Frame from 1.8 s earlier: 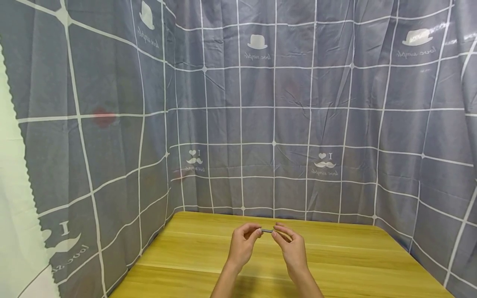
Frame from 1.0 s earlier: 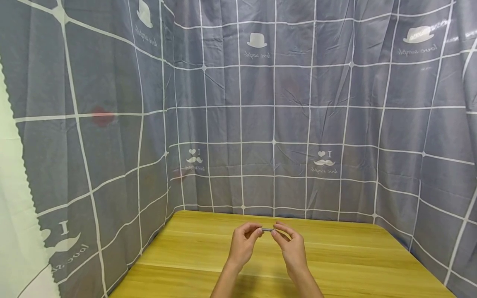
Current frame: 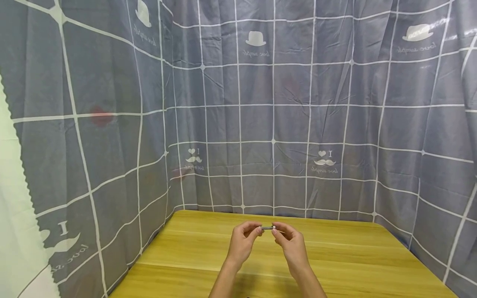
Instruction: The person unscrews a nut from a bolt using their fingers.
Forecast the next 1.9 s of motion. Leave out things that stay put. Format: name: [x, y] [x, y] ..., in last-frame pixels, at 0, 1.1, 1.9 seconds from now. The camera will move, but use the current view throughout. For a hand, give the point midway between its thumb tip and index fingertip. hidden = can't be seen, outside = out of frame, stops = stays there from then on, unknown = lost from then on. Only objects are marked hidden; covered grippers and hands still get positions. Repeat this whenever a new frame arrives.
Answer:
metal bolt: [266, 228] [249, 231] [248, 249]
small metal nut: [274, 228] [294, 235] [299, 252]
left hand: [260, 227] [243, 231] [241, 248]
right hand: [270, 227] [291, 235] [295, 254]

